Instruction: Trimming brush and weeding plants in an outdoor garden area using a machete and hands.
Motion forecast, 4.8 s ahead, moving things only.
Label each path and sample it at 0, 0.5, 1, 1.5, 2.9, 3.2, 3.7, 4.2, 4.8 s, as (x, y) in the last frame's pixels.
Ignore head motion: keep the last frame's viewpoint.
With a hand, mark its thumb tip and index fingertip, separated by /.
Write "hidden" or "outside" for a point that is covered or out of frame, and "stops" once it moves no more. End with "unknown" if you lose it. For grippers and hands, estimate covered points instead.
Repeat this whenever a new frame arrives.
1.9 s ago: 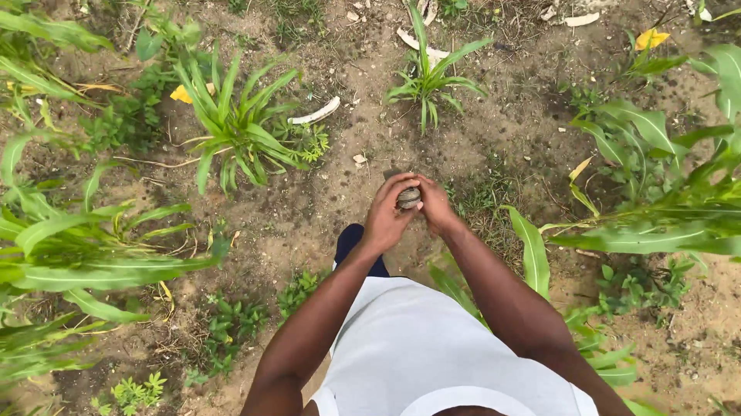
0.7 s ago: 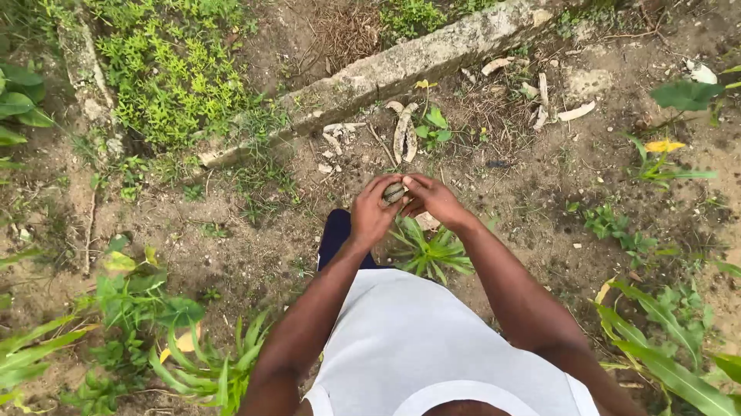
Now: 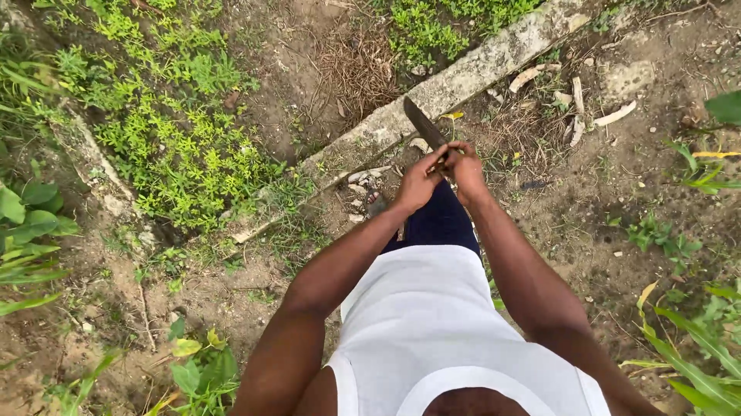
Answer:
dark-bladed machete: (430, 134) (434, 78) (447, 44) (438, 55) (430, 49) outside outside outside outside
left hand: (442, 174)/(445, 144) (441, 67)/(431, 80) (459, 42)/(452, 67) (446, 9)/(443, 38) outside outside outside outside outside
right hand: (448, 152)/(449, 145) (445, 81)/(446, 79) (463, 45)/(457, 47) (436, 55)/(434, 55) (427, 41)/(431, 59) outside outside outside outside

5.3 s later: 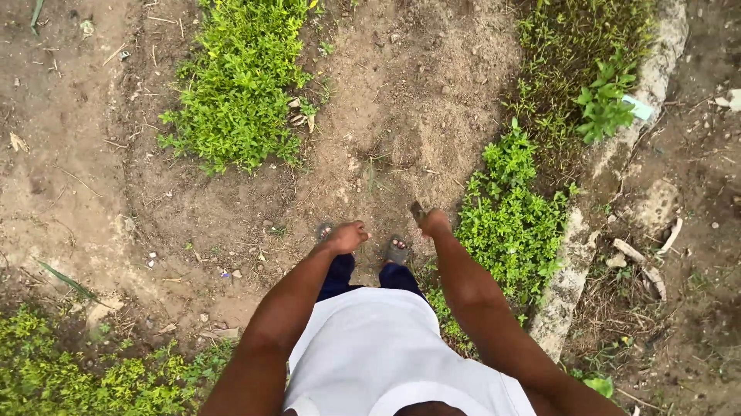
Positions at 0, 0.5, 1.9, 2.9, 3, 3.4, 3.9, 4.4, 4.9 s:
dark-bladed machete: (419, 214) (415, 206) hidden hidden hidden (307, 28) stops
left hand: (373, 240)/(368, 230) (361, 194)/(363, 190) outside (346, 2)/(347, 12) (346, 0)/(347, 7) outside (349, 7)/(351, 14) (347, 7)/(350, 17) (339, 5)/(343, 14)
right hand: (421, 222)/(428, 226) (419, 209)/(422, 208) outside outside outside outside outside outside outside

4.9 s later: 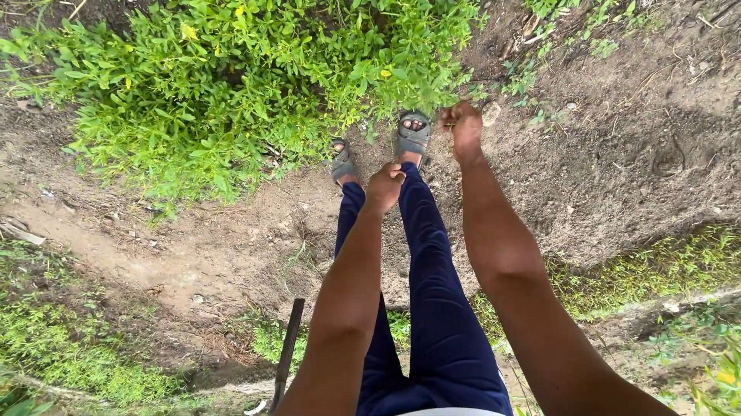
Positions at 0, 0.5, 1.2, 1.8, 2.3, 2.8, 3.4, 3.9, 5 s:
left hand: (402, 175)/(399, 167) (401, 174)/(397, 166) (402, 168)/(397, 161) (394, 128)/(391, 119) (392, 102)/(388, 110) (380, 100)/(388, 101) (388, 110)/(395, 108) (392, 115)/(395, 115) (384, 122)/(391, 125)
right hand: (455, 105)/(448, 107) (416, 109)/(425, 116) (422, 110)/(420, 118) (442, 81)/(441, 99) (401, 86)/(404, 96) (434, 93)/(429, 98) (410, 103)/(412, 109) (418, 113)/(417, 109) (426, 101)/(422, 101)

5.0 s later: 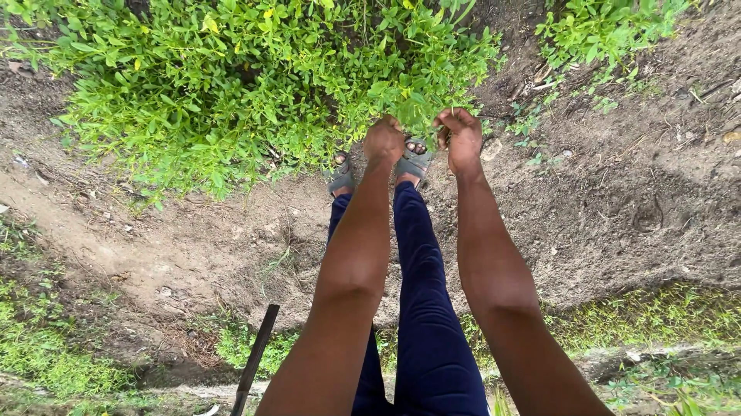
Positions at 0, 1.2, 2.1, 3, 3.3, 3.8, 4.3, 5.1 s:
left hand: (395, 126)/(401, 130) (395, 95)/(404, 100) (286, 166)/(303, 175) (222, 163)/(244, 164) (229, 153)/(244, 153) (278, 165)/(284, 160) (212, 183)/(224, 179) (183, 147)/(189, 133)
right hand: (442, 111)/(438, 110) (438, 124)/(433, 129) (289, 148)/(290, 154) (241, 118)/(244, 125) (215, 134)/(215, 134) (239, 159)/(239, 167) (163, 94)/(178, 115) (175, 107)/(178, 111)

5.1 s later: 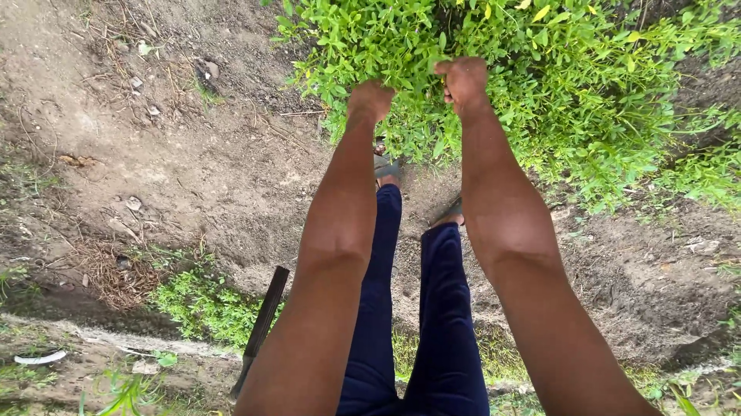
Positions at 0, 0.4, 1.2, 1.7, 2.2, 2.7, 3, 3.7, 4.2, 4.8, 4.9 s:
small handful of plucked leaves: hidden hidden (438, 86) (437, 127) (436, 193) (424, 221) (459, 247) (529, 301) (597, 388) hidden hidden
left hand: (383, 94)/(381, 80) (409, 86)/(395, 98) (372, 59)/(377, 58) (375, 132)/(370, 138) (373, 128)/(364, 120) (427, 208)/(429, 222) (462, 243)/(458, 257) (523, 311)/(514, 307) (567, 355)/(564, 356) outside/(739, 292) (626, 308)/(609, 274)
right hand: (438, 65)/(439, 70) (433, 79)/(430, 79) (436, 58)/(433, 65) (442, 103)/(435, 107) (437, 174)/(429, 179) (444, 211)/(435, 214) (465, 253)/(462, 247) (582, 378)/(625, 372) outside outside (666, 303)/(658, 283)

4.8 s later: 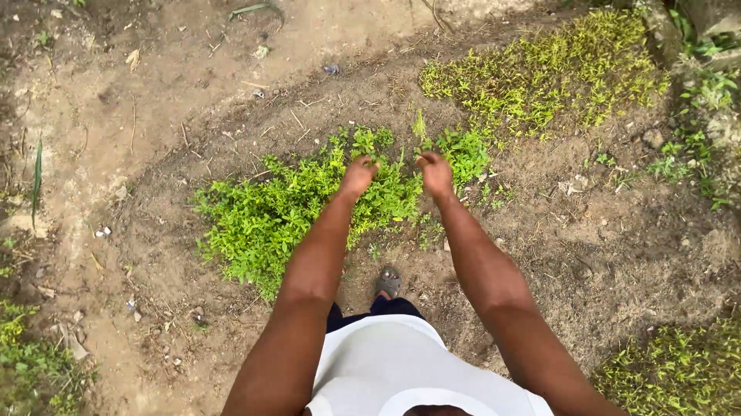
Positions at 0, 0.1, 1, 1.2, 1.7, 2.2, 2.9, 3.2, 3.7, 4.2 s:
left hand: (370, 161)/(365, 162) (346, 203)/(348, 203) (268, 342)/(266, 328) (236, 368)/(239, 367) (237, 409)/(242, 404) outside outside outside outside outside
right hand: (414, 157)/(415, 156) (406, 194)/(404, 192) (273, 275)/(274, 273) (266, 265)/(269, 264) (240, 262)/(249, 266) (121, 312)/(124, 310) (49, 404)/(60, 394) outside outside outside

